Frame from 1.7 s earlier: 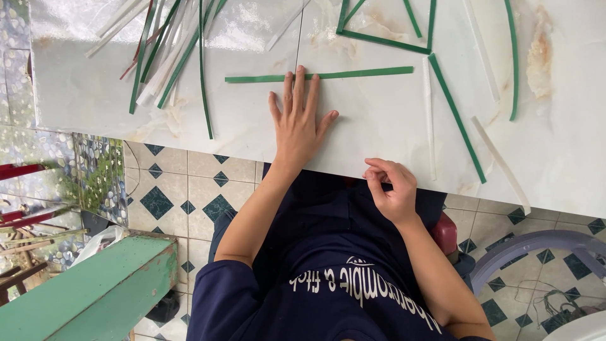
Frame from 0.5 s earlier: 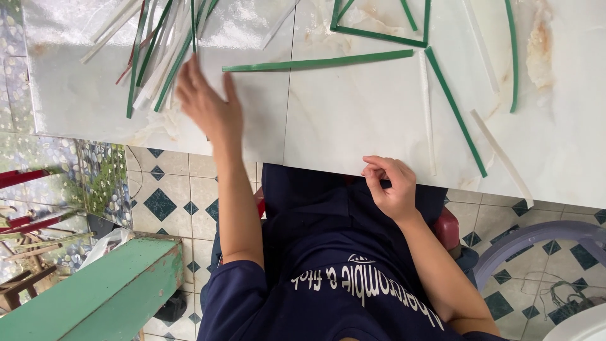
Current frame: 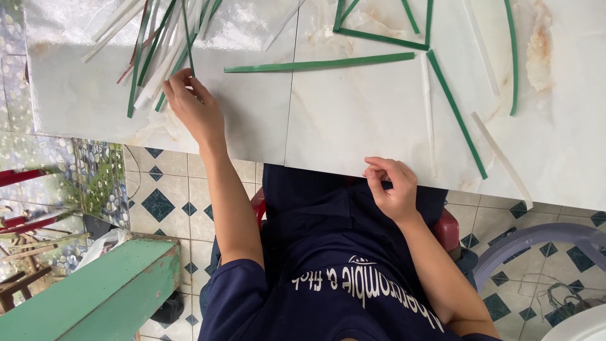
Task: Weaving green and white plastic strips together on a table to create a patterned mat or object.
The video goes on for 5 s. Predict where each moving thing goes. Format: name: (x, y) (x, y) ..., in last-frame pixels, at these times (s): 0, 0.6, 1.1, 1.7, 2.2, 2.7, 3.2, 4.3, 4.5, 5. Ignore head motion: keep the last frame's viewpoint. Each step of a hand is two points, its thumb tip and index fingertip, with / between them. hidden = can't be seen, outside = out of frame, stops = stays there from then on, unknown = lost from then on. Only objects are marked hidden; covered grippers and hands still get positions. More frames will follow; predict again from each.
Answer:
long dark green strip: (187, 28) (242, 6) (260, 10) (257, 24) stops
left hand: (191, 82)/(189, 72) (226, 22)/(234, 18) (242, 22)/(250, 23) (264, 42)/(245, 23) (342, 104)/(329, 116) (340, 102)/(330, 115) (339, 106)/(331, 117) stops
right hand: (368, 167)/(366, 160) (369, 169)/(367, 161) (369, 167)/(367, 161) (367, 168)/(365, 164) (362, 169)/(358, 166) (360, 172)/(357, 170) stops

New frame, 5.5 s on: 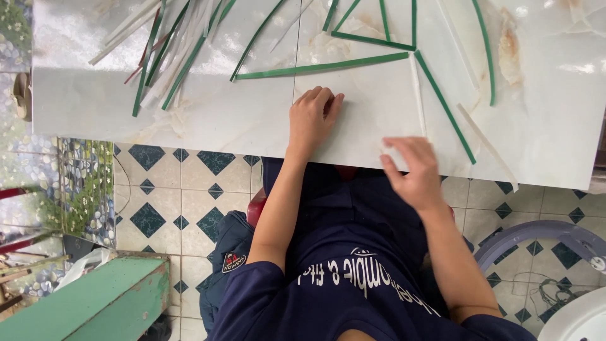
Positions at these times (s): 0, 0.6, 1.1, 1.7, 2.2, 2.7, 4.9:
long wide green strip: (322, 67) (322, 67) (318, 61) (315, 66) (305, 69) (283, 80) (300, 34)
long dark green strip: (265, 21) (265, 21) (268, 23) (272, 26) (282, 27) (287, 25) outside
straight green strip: (445, 107) (465, 81) (456, 44) (455, 34) (384, 42) (328, 64) hidden
long curved green strip: (485, 36) (485, 36) (493, 21) (488, 15) (414, 24) hidden hidden
short green strip: (373, 41) (373, 41) (373, 41) (373, 41) (350, 44) (311, 62) hidden
white plastic strip: (419, 99) (451, 92) hidden hidden hidden hidden hidden
cream plastic strip: (490, 147) (513, 172) (524, 131) (537, 79) (477, 80) (423, 67) (365, 28)
translucent white strip: (457, 40) (457, 40) (459, 26) (461, 19) (393, 28) hidden hidden
left hand: (340, 97)/(332, 107) (330, 89)/(322, 94) (285, 64)/(268, 28) (267, 70)/(273, 58) (271, 70)/(264, 45) (292, 81)/(268, 42) (321, 36)/(313, 2)
right hand: (380, 156)/(383, 143) (446, 134)/(500, 109) (461, 78)/(507, 42) (477, 56)/(484, 28) (414, 70)/(408, 48) (363, 84)/(358, 54) unknown

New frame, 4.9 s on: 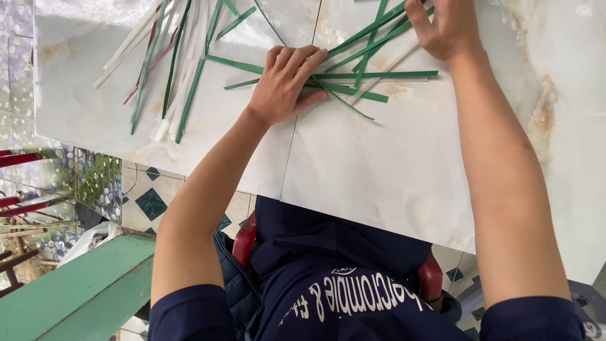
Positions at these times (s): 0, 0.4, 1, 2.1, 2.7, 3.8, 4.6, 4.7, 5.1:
long wide green strip: (308, 81) (297, 91) (288, 89) (293, 84) hidden (298, 45) stops
long dark green strip: (282, 43) (273, 48) (266, 49) (303, 33) (281, 20) (295, 25) stops
long curved green strip: hidden (358, 43) (360, 67) (437, 87) (418, 33) (382, 77) (382, 77) (382, 77) (405, 92)
medium green strip: hidden hidden hidden hidden hidden (381, 73) (419, 70) (457, 53) (563, 16)
thin curved green strip: hidden hidden hidden hidden hidden (277, 90) (281, 94) (278, 91) (324, 46)
left hand: (329, 91)/(324, 52) (326, 91)/(318, 55) (320, 79)/(310, 56) (341, 95)/(350, 80) (355, 67)/(357, 53) (374, 58)/(367, 53) (387, 5)/(378, 3) outside/(381, 1) (375, 75)/(389, 85)

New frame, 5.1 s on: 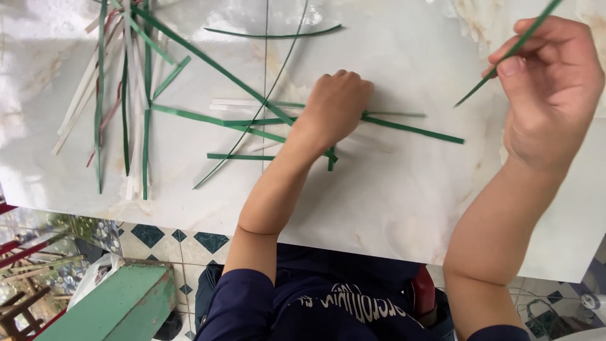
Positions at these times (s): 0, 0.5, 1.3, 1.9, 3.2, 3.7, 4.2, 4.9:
long curved green strip: (369, 115) (456, 42) (477, 58) (510, 88) (353, 13) (488, 59) (481, 58) (493, 56)
medium green strip: (511, 51) (420, 42) (506, 44) (423, 36) (329, 37) (355, 40) (374, 47) (402, 42)
medium green strip: hidden hidden (328, 113) (328, 113) (378, 100) (430, 74) (510, 34) (394, 37)
left hand: (335, 102)/(351, 111) (415, 64)/(401, 70) (355, 57)/(355, 62) (410, 68)/(410, 62) (321, 29)/(318, 41) (365, 69)/(351, 79) (377, 67)/(364, 75) (399, 71)/(385, 81)
right hand: (506, 53)/(522, 30) (445, 57)/(426, 65) (512, 53)/(491, 44) (425, 69)/(412, 60) (430, 96)/(430, 97) outside (510, 43)/(515, 39) (416, 76)/(419, 85)

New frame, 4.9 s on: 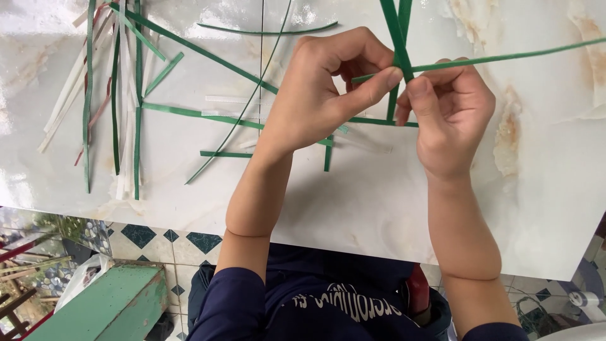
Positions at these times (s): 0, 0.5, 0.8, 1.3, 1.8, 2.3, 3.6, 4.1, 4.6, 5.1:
straight green strip: (379, 121) (379, 121) (379, 121) (379, 121) (384, 127) (412, 97) (422, 68) (422, 73) (416, 72) (422, 71)
long curved green strip: (492, 59) (496, 49) (496, 42) (449, 30) (408, 23) (391, 19) (465, 56) (449, 86) (447, 89) (451, 85)
medium green strip: (401, 43) (414, 43) (411, 45) (384, 40) (365, 37) (364, 31) (388, 56) (411, 70) (410, 75) (416, 72)
medium green strip: (396, 38) (405, 38) (402, 39) (370, 39) (345, 34) (347, 28) (383, 51) (408, 58) (419, 56) (417, 55)
left hand: (398, 72)/(383, 82) (403, 69)/(385, 76) (401, 66)/(385, 70) (377, 55)/(359, 60) (359, 45)/(342, 55) (356, 32)/(341, 44) (380, 68)/(369, 67) (399, 85)/(391, 86) (394, 91)/(390, 72) (406, 94)/(401, 60)
right hand: (413, 78)/(416, 87) (407, 91)/(409, 103) (407, 94)/(411, 108) (392, 106)/(397, 97) (384, 122)/(389, 131) (426, 105)/(425, 101) (601, 57)/(580, 59) (422, 92)/(420, 81) (418, 86)/(425, 63) (425, 77)/(432, 61)

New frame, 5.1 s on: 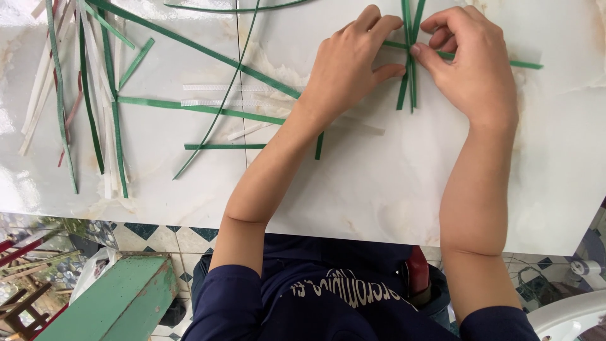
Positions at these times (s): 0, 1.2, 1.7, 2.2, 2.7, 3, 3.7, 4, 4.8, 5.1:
straight green strip: (414, 43) (406, 52) (404, 53) (403, 55) (402, 54) (403, 52) (492, 42) (546, 13) (477, 41) (421, 44)
long curved green strip: (447, 56) (398, 57) (426, 66) (427, 66) (427, 67) (427, 66) (442, 72) stops
medium green strip: (408, 43) (391, 52) stops
medium green strip: (406, 24) (381, 58) (384, 57) (381, 54) (381, 53) (378, 54) (378, 56) stops
left hand: (399, 68)/(391, 30) (379, 78)/(389, 28) (389, 79)/(389, 33) (385, 76)/(389, 26) (379, 72)/(385, 31) (378, 73)/(382, 35) (376, 75)/(379, 38) (377, 75)/(381, 37) (379, 74)/(387, 32) (379, 71)/(388, 30)
right hand: (418, 49)/(425, 29) (405, 59)/(406, 38) (400, 73)/(416, 27) (401, 69)/(410, 24) (400, 76)/(410, 30) (398, 73)/(408, 14) (506, 10)/outside (553, 20)/(558, 19) (499, 21)/(506, 6) (452, 42)/(448, 47)

